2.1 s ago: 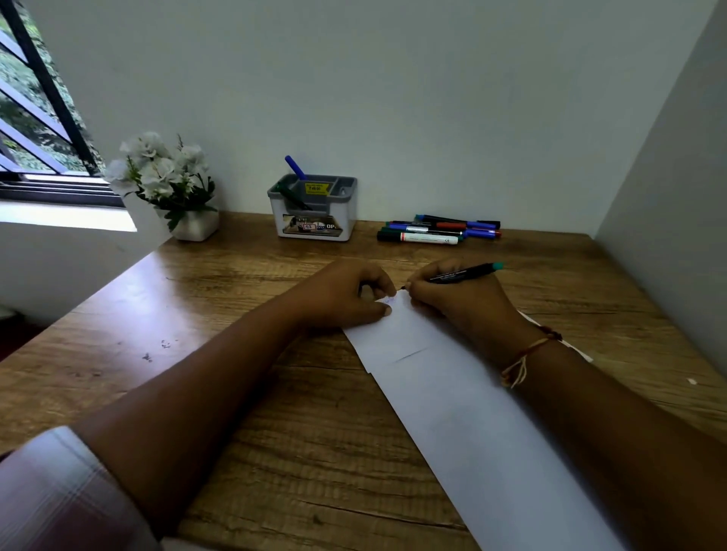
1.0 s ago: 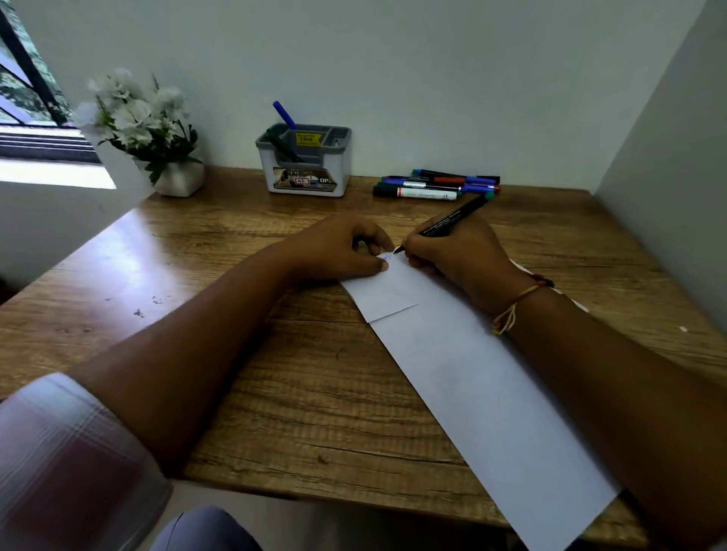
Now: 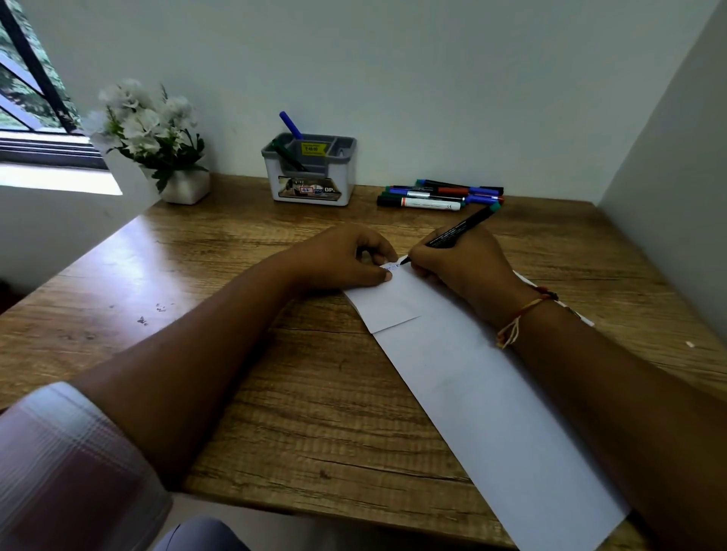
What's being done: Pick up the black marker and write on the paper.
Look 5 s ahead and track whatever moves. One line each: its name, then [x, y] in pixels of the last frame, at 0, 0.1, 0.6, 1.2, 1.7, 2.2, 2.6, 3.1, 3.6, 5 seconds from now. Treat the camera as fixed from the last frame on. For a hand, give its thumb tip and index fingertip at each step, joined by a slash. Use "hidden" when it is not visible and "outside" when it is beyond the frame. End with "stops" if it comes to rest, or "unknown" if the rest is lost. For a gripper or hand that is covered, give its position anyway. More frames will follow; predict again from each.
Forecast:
black marker with teal end: [452, 233] [455, 232] [454, 234] [456, 232] [458, 230] [461, 230] [461, 230] [464, 228] [465, 221] [423, 224]
left hand: [391, 271]/[401, 255] [391, 271]/[401, 255] [391, 271]/[402, 255] [390, 271]/[401, 255] [391, 270]/[400, 256] [390, 271]/[400, 255] [391, 271]/[400, 255] [392, 270]/[401, 254] [349, 197]/[370, 200] [361, 190]/[382, 202]
right hand: [415, 255]/[417, 261] [416, 253]/[417, 260] [417, 256]/[417, 259] [416, 253]/[418, 257] [419, 250]/[422, 257] [421, 248]/[425, 259] [423, 248]/[426, 255] [424, 246]/[427, 255] [428, 231]/[425, 229] [404, 222]/[412, 205]

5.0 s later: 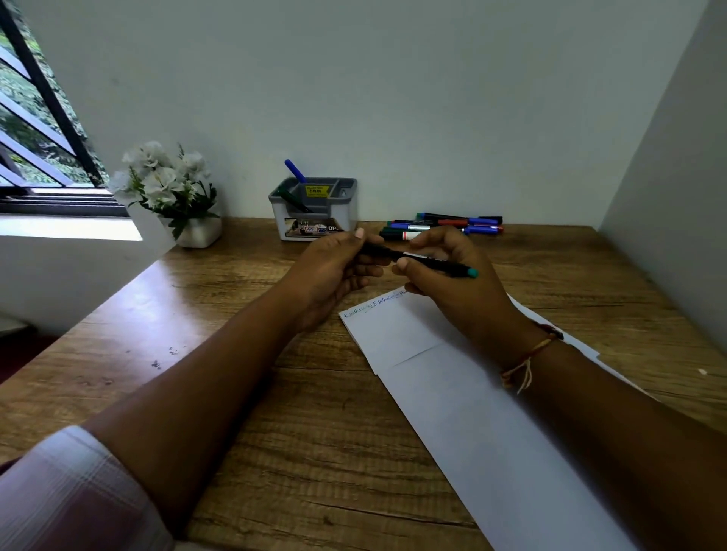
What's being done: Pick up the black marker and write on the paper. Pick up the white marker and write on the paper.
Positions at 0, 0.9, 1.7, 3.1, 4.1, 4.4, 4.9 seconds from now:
black marker with teal end: [423, 261] [425, 249] [322, 175] [334, 188] stops
white marker with black cap: [409, 235] [409, 235] [409, 235] [409, 235] [413, 225] [447, 254] [454, 257]
left hand: [361, 232]/[382, 242] [366, 234]/[378, 226] [320, 162]/[321, 164] [374, 265]/[371, 258] [376, 244]/[382, 223] [410, 275]/[423, 246] [413, 273]/[431, 249]
right hand: [403, 262]/[409, 245] [410, 247]/[413, 240] [403, 263]/[410, 253] [440, 244]/[445, 225] [431, 225]/[439, 219] [439, 234]/[429, 242] [430, 247]/[419, 246]

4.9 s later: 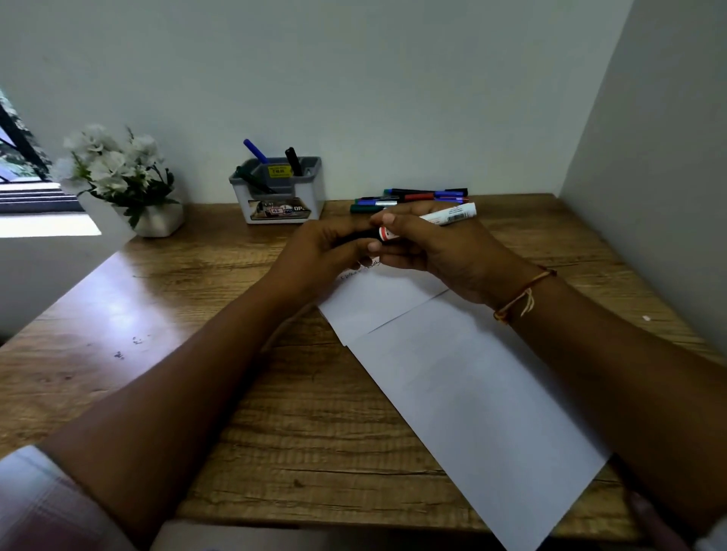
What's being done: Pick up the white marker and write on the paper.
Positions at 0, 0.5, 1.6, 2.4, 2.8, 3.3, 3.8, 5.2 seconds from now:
white marker with black cap: [412, 225] [409, 226] [425, 231] [425, 235] [428, 233] stops
left hand: [374, 244]/[389, 218] [368, 240]/[382, 214] [371, 277]/[373, 262] stops
right hand: [389, 217]/[379, 217] [387, 220]/[373, 222] [392, 231]/[392, 247] [393, 246]/[399, 258] [396, 246]/[401, 262] [397, 248]/[403, 260] [396, 247]/[404, 256] [398, 243]/[410, 247]

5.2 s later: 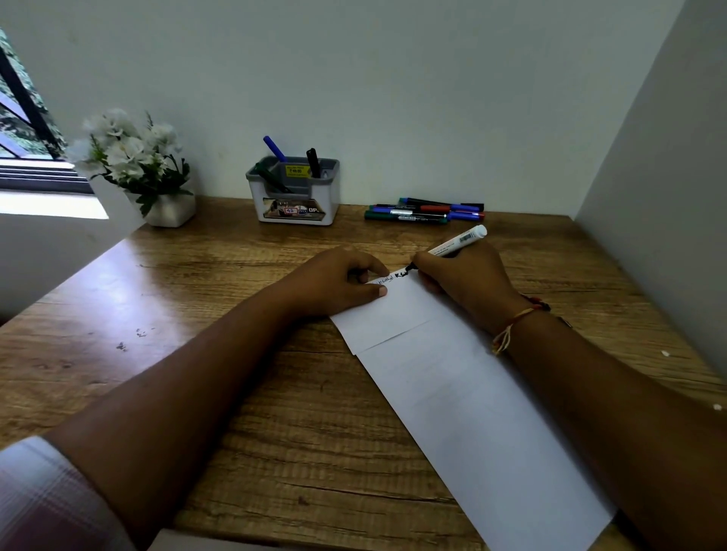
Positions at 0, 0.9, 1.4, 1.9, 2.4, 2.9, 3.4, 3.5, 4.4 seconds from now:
white marker with black cap: [450, 247] [455, 245] [457, 244] [467, 236] [453, 221] [428, 233] [426, 234] [423, 233] [310, 136]
left hand: [384, 287]/[391, 269] [384, 286]/[391, 269] [385, 286]/[391, 268] [373, 272]/[372, 233] [376, 260]/[367, 207] [382, 265]/[380, 213] [382, 261]/[382, 243] [376, 257]/[380, 240] [284, 142]/[274, 127]
right hand: [414, 254]/[425, 259] [421, 251]/[429, 260] [421, 251]/[428, 257] [431, 237]/[435, 257] [433, 209]/[414, 223] [420, 221]/[403, 236] [414, 219]/[412, 241] [410, 217]/[410, 240] [417, 225]/[424, 256]

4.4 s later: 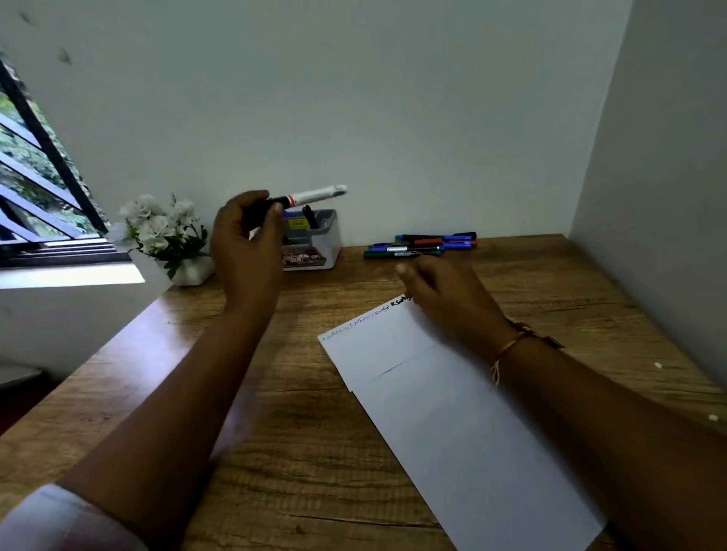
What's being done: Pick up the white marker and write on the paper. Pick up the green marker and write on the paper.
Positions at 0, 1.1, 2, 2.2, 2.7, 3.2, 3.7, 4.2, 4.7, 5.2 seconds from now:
white marker with black cap: [298, 200] [271, 212] [265, 225] stops
green-capped marker: [402, 253] [402, 253] [402, 253] [404, 257] [401, 249] [449, 264] [445, 266] [474, 256] [456, 272] [456, 272]
left hand: [275, 210]/[266, 198] [272, 209]/[273, 205] [386, 263]/[371, 247] [382, 266]/[373, 249] [374, 252]/[375, 250] [392, 271]/[406, 273] [387, 266]/[402, 267] [354, 259]/[361, 247] [403, 309]/[406, 299] [405, 311]/[409, 297]
right hand: [400, 264]/[412, 291] [395, 276]/[405, 294] [402, 282]/[410, 292] [400, 283]/[409, 292] [397, 268]/[414, 298] [417, 243]/[405, 263] [412, 255]/[390, 260] [430, 255]/[422, 262] [424, 290]/[422, 292] [426, 292]/[427, 297]

